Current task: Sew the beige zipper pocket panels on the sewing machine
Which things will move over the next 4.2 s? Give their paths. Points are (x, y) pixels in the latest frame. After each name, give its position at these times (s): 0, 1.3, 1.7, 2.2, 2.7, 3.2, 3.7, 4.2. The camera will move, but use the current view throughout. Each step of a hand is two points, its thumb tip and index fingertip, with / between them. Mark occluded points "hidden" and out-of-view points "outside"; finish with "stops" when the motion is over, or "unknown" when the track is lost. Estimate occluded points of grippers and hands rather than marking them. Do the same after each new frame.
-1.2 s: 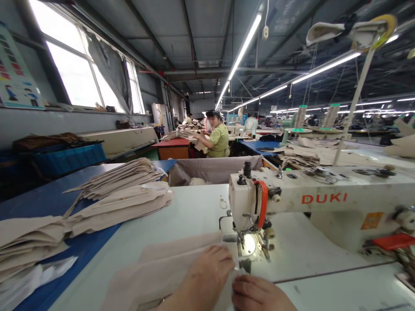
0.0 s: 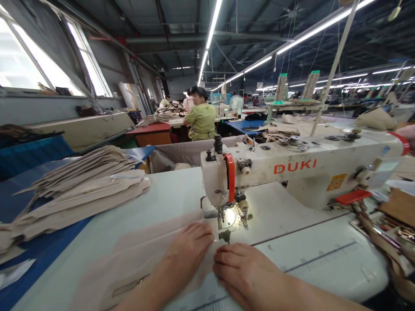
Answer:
beige zipper pocket panel: (147, 265) (146, 269) (150, 266) (160, 248) (163, 245) (162, 249) (163, 243) (148, 266)
left hand: (206, 238)/(215, 244) (205, 249)/(217, 241) (209, 246)/(221, 235) (217, 233)/(225, 225) (217, 230)/(225, 222) (218, 231)/(225, 226) (216, 226)/(224, 220) (207, 245)/(217, 234)
right hand: (220, 282)/(215, 279) (222, 248)/(222, 249) (224, 242)/(225, 245) (227, 230)/(228, 233) (227, 229)/(228, 230) (229, 234)/(229, 236) (228, 232)/(229, 233) (225, 244)/(223, 248)

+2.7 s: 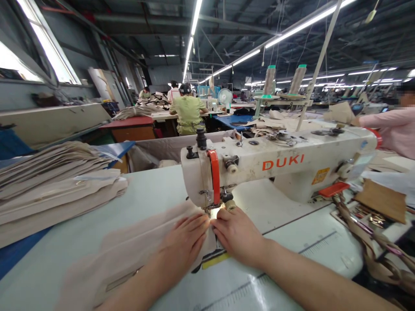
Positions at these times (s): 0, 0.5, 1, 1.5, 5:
beige zipper pocket panel: (139, 257) (138, 262) (139, 255) (120, 284) hidden
left hand: (202, 233)/(212, 223) (203, 234)/(212, 227) (202, 228)/(210, 221) (191, 251)/(203, 237) unknown
right hand: (213, 230)/(215, 232) (216, 236)/(217, 237) (215, 234)/(216, 235) (211, 248)/(209, 251) (209, 269)/(204, 264)

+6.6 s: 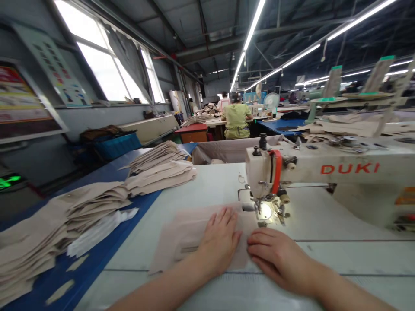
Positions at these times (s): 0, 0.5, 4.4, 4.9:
left hand: (239, 231)/(238, 216) (107, 234)/(112, 232) (121, 228)/(130, 224) (94, 220)/(104, 217)
right hand: (253, 257)/(247, 263) (254, 257)/(244, 252) unknown

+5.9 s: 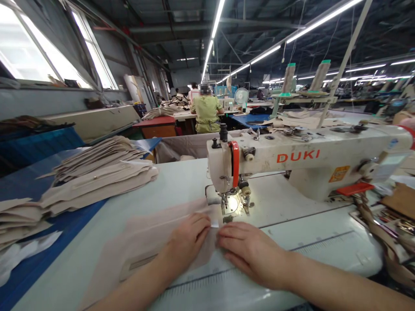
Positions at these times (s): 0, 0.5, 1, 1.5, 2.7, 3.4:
beige zipper pocket panel: (156, 251) (158, 247) (159, 242) (159, 241) (160, 241) (171, 224)
left hand: (206, 225)/(212, 230) (211, 220)/(217, 226) (211, 221)/(216, 229) (215, 221)/(218, 228) (212, 226)/(222, 219) (220, 215)/(227, 209)
right hand: (225, 254)/(216, 250) (223, 254)/(215, 252) (223, 252)/(216, 250) (224, 250)/(216, 249) (225, 228)/(225, 226) (231, 213)/(231, 216)

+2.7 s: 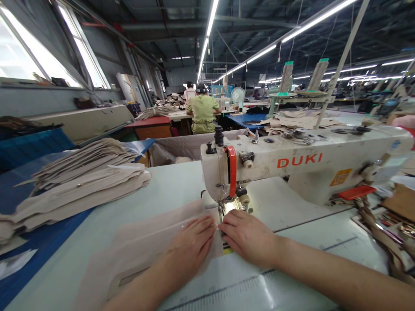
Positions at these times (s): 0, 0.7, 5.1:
beige zipper pocket panel: (149, 259) (162, 238) hidden
left hand: (207, 237)/(218, 228) (217, 224)/(224, 216) unknown
right hand: (222, 239)/(222, 236) (228, 221)/(228, 225) (229, 247)/(224, 242)

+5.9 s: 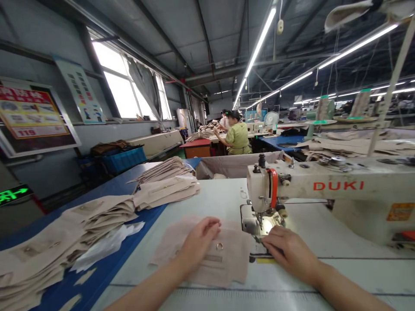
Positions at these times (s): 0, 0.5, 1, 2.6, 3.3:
left hand: (218, 229)/(221, 227) (233, 259)/(233, 237) (233, 259)/(232, 237) (102, 258)/(111, 257) unknown
right hand: (265, 242)/(264, 250) (256, 279)/(245, 268) (256, 272)/(245, 270) (258, 273)/(247, 271) (256, 266)/(248, 271)

